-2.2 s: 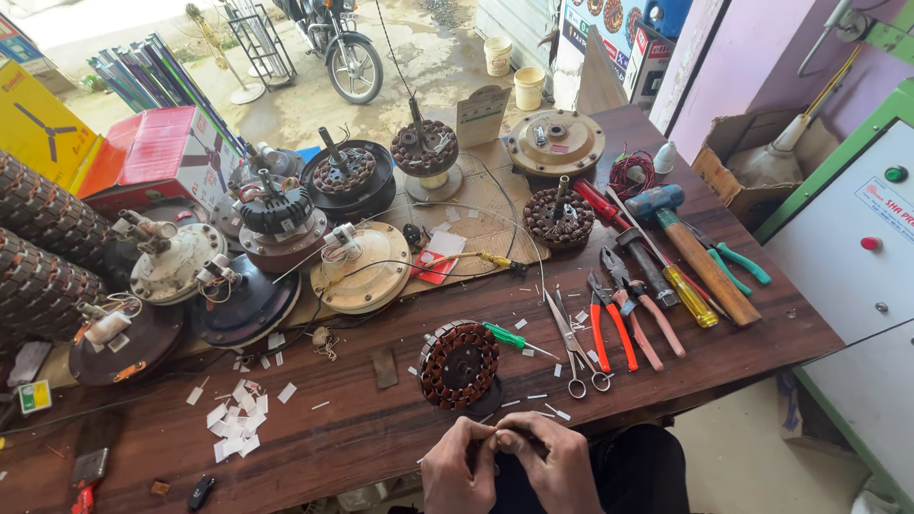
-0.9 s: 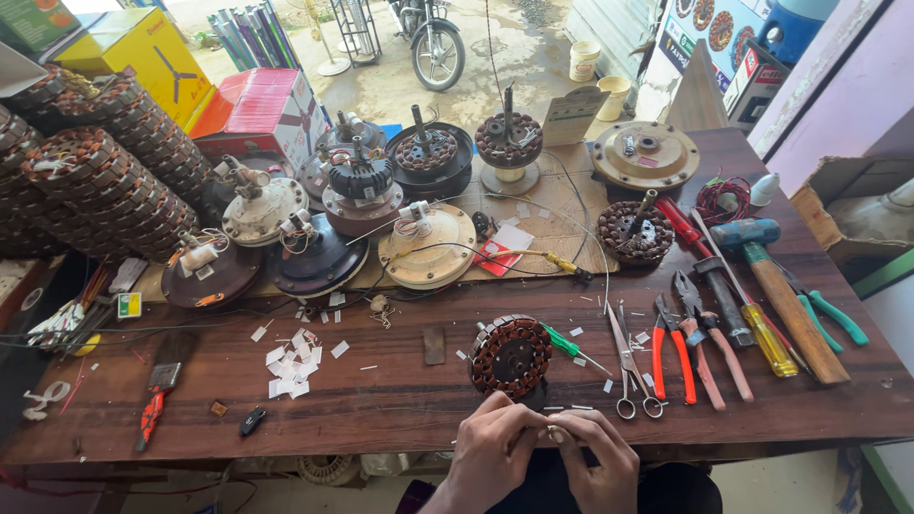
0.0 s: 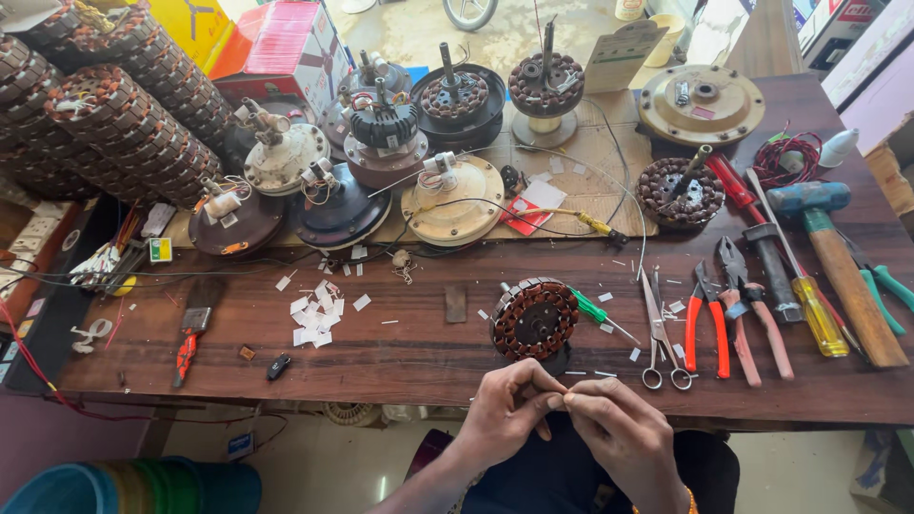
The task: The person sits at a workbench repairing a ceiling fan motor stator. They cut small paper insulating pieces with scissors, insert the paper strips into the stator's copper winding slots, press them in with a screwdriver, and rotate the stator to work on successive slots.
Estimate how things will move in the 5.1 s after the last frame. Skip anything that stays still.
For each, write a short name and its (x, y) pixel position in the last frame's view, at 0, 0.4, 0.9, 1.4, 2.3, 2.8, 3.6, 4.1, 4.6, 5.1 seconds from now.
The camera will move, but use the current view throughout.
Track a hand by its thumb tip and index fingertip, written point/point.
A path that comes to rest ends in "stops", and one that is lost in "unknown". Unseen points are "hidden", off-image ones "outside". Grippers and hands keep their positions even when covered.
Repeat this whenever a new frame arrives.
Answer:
copper-wound fan stator with shaft: (534, 320) (534, 320) (534, 320) (534, 320) (563, 350) (561, 341) (563, 342) (563, 343) (569, 346) (562, 358)
small white insulating paper piece: hidden hidden (568, 408) (575, 391) (589, 361) (591, 357) (579, 355) (578, 358) (580, 357) (579, 376)
left hand: (561, 398)/(560, 395) (543, 390)/(544, 385) (556, 417)/(561, 395) (573, 437)/(566, 432) (552, 370)/(576, 332) (568, 365)/(570, 327) (570, 365)/(586, 328) (572, 366)/(577, 331) (572, 368)/(578, 337) (581, 386)/(564, 336)
right hand: (568, 405)/(574, 396) (563, 392)/(561, 381) (575, 408)/(575, 401) (585, 440)/(583, 438) (603, 357)/(608, 352) (607, 357)/(603, 349) (598, 363)/(588, 355) (594, 368)/(590, 358) (600, 387)/(577, 356) (587, 384)/(590, 342)

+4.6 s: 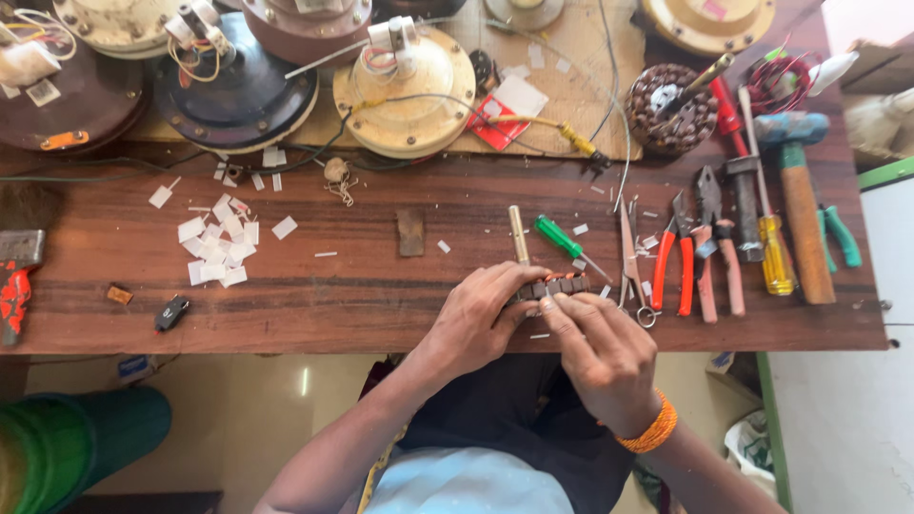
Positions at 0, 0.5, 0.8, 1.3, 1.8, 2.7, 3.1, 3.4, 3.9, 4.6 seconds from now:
copper-wound fan stator with shaft: (543, 290) (539, 306) (541, 311) (535, 313) (539, 302) (524, 289) (528, 288) (531, 288) (522, 284) (532, 279)
small white insulating paper piece: (548, 298) (546, 318) (547, 327) (542, 320) (535, 303) hidden hidden hidden hidden hidden
left hand: (536, 307)/(545, 274) (548, 328)/(534, 276) (549, 331)/(527, 297) (543, 331)/(522, 304) (525, 311)/(528, 282) (516, 296)/(505, 266) (521, 308)/(526, 262) (525, 305)/(537, 269) (496, 295)/(513, 283) (514, 291)/(521, 278)
right hand: (566, 328)/(548, 298) (552, 325)/(560, 282) (554, 332)/(562, 291) (548, 332)/(556, 296) (544, 318)/(565, 288) (526, 311)/(543, 288) (549, 295)/(548, 294) (550, 290)/(547, 297) (540, 272)/(541, 279) (547, 271)/(548, 275)

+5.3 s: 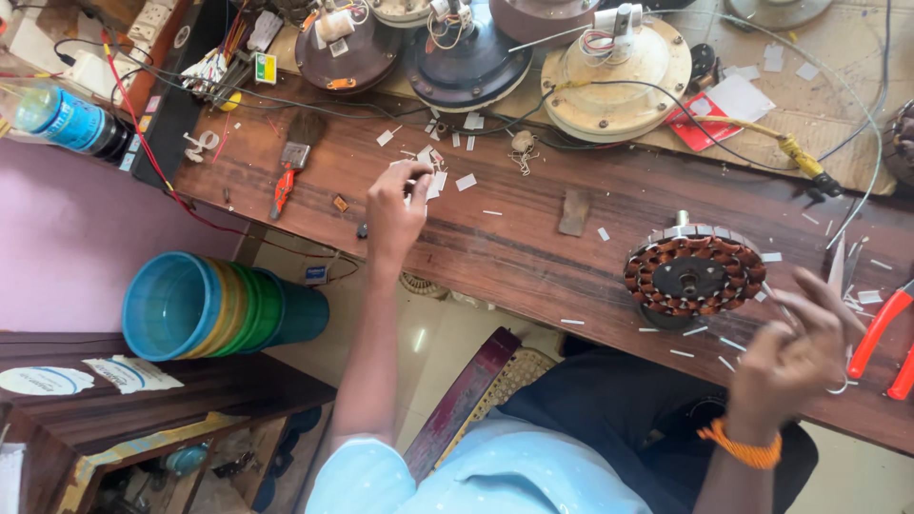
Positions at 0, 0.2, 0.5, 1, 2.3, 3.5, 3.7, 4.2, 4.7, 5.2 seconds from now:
steel scissors: (835, 293) (835, 293) (835, 293) (835, 293) (835, 293) (764, 403) (800, 453) (789, 475) (645, 416) (642, 408)
small white insulating paper piece: (807, 70) (807, 70) (807, 70) (798, 71) (774, 343) (664, 380) (682, 397) (710, 417) (697, 371) (687, 359)
left hand: (428, 174)/(427, 167) (460, 159)/(459, 151) (492, 162)/(493, 148) (503, 271)/(504, 262) (501, 278)/(503, 270) (635, 373)/(635, 376) (653, 393)/(647, 392) (678, 409)/(692, 398) (667, 359)/(670, 357) (663, 347)/(665, 345)
right hand: (786, 333)/(783, 298) (885, 406)/(879, 389) (876, 371)/(861, 355) (794, 68)/(797, 57) (785, 378)/(787, 379) (713, 422)/(746, 389) (682, 439)/(695, 414) (683, 437)/(701, 426) (596, 488)/(597, 430) (606, 477)/(596, 431)

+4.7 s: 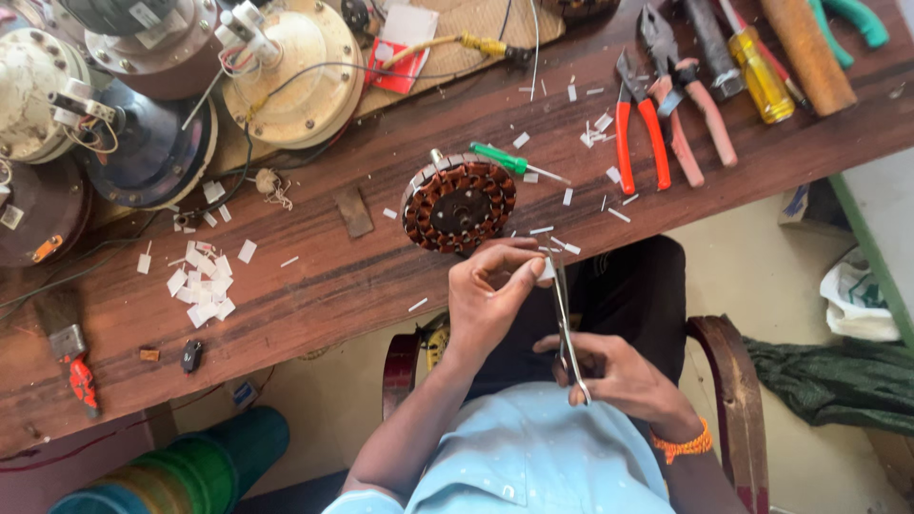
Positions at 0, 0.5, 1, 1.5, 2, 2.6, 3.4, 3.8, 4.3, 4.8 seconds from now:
steel scissors: (561, 317) (552, 315) (553, 316) (596, 286) (563, 326) (562, 328) (604, 211) (563, 141) (582, 151) (582, 151)
small white insulating paper piece: (547, 270) (532, 266) (529, 268) (535, 277) (551, 271) (550, 274) (516, 301) (502, 292) (532, 276) (542, 268)
left hand: (538, 265)/(540, 261) (526, 260)/(529, 255) (524, 260)/(525, 258) (524, 274)/(518, 267) (544, 270)/(547, 257) (541, 273)/(544, 264) (509, 303)/(513, 296) (491, 296)/(495, 288) (522, 282)/(523, 270) (534, 282)/(534, 268)
right hand: (567, 402)/(542, 353) (567, 388)/(539, 356) (569, 388)/(548, 366) (576, 366)/(563, 332) (558, 402)/(536, 356) (559, 406)/(537, 363) (604, 246)/(613, 198) (581, 193)/(575, 172) (543, 279)/(537, 265) (551, 267)/(555, 262)

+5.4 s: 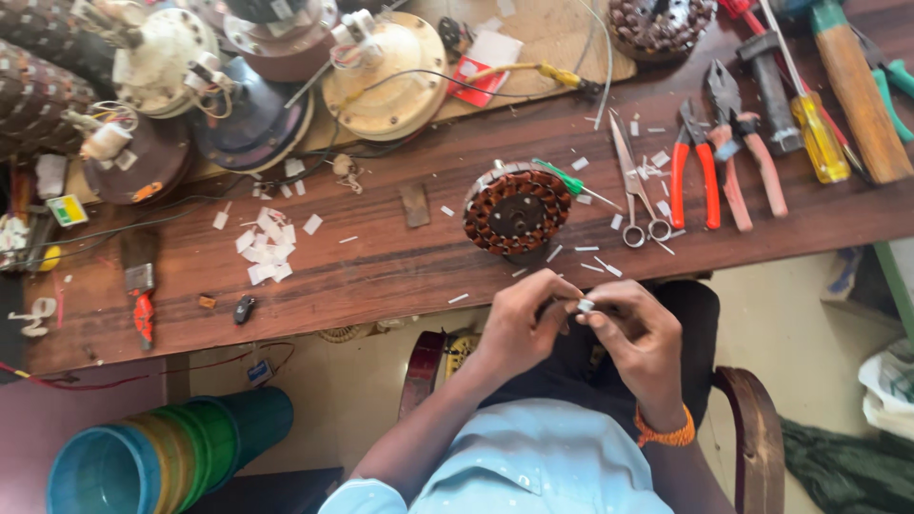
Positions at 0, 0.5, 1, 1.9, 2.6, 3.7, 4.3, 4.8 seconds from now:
small white insulating paper piece: (584, 306) (599, 308) (581, 290) (605, 259) (577, 283) hidden (593, 300) (609, 315)
left hand: (568, 303)/(575, 298) (594, 306)/(594, 299) (572, 291)/(577, 285) (601, 284)/(607, 271) (567, 286)/(568, 279) (578, 299)/(582, 288) (591, 317)/(592, 300) (588, 335)/(576, 326)
right hand: (590, 313)/(589, 300) (602, 312)/(611, 305) (583, 295)/(590, 288) (610, 279)/(620, 258) (582, 287)/(589, 273) (603, 287)/(600, 275) (603, 296)/(606, 292) (602, 315)/(596, 311)

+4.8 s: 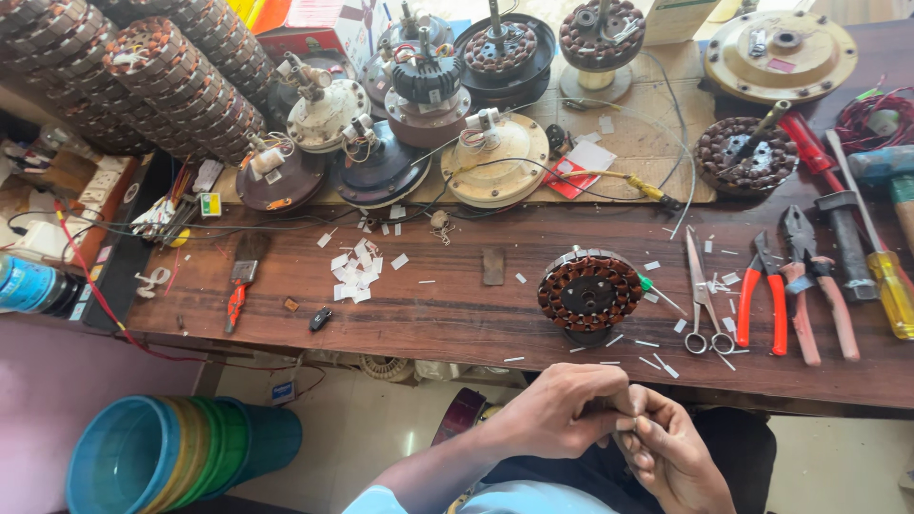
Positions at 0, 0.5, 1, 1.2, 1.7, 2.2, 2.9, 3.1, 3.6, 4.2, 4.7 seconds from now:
copper-wound fan stator with shaft: (588, 290) (593, 291) (597, 306) (599, 319) (602, 318) (605, 320) (618, 324) (619, 323) (629, 321) (628, 331) (613, 343)
small white insulating paper piece: (651, 420) (664, 440) (662, 411) (633, 341) (628, 323) (614, 330) (622, 333) (623, 331) (636, 331) (633, 340) (619, 353)
left hand: (629, 428)/(619, 416) (589, 286)/(570, 242) (597, 319)/(590, 285) (600, 335)/(598, 300) (593, 337)/(609, 289) (600, 337)/(621, 299) (610, 343)/(622, 309) (615, 341)/(623, 307) (626, 341)/(633, 305) (622, 363)/(634, 312) (620, 360)/(596, 325)
right hand: (643, 418)/(637, 414) (668, 440)/(666, 430) (663, 411)/(673, 406) (644, 341)/(654, 336) (641, 322)/(642, 312) (628, 331)/(626, 322) (637, 341)/(634, 329) (642, 342)/(634, 330) (660, 347)/(641, 331) (635, 343)/(658, 294) (621, 357)/(625, 314)

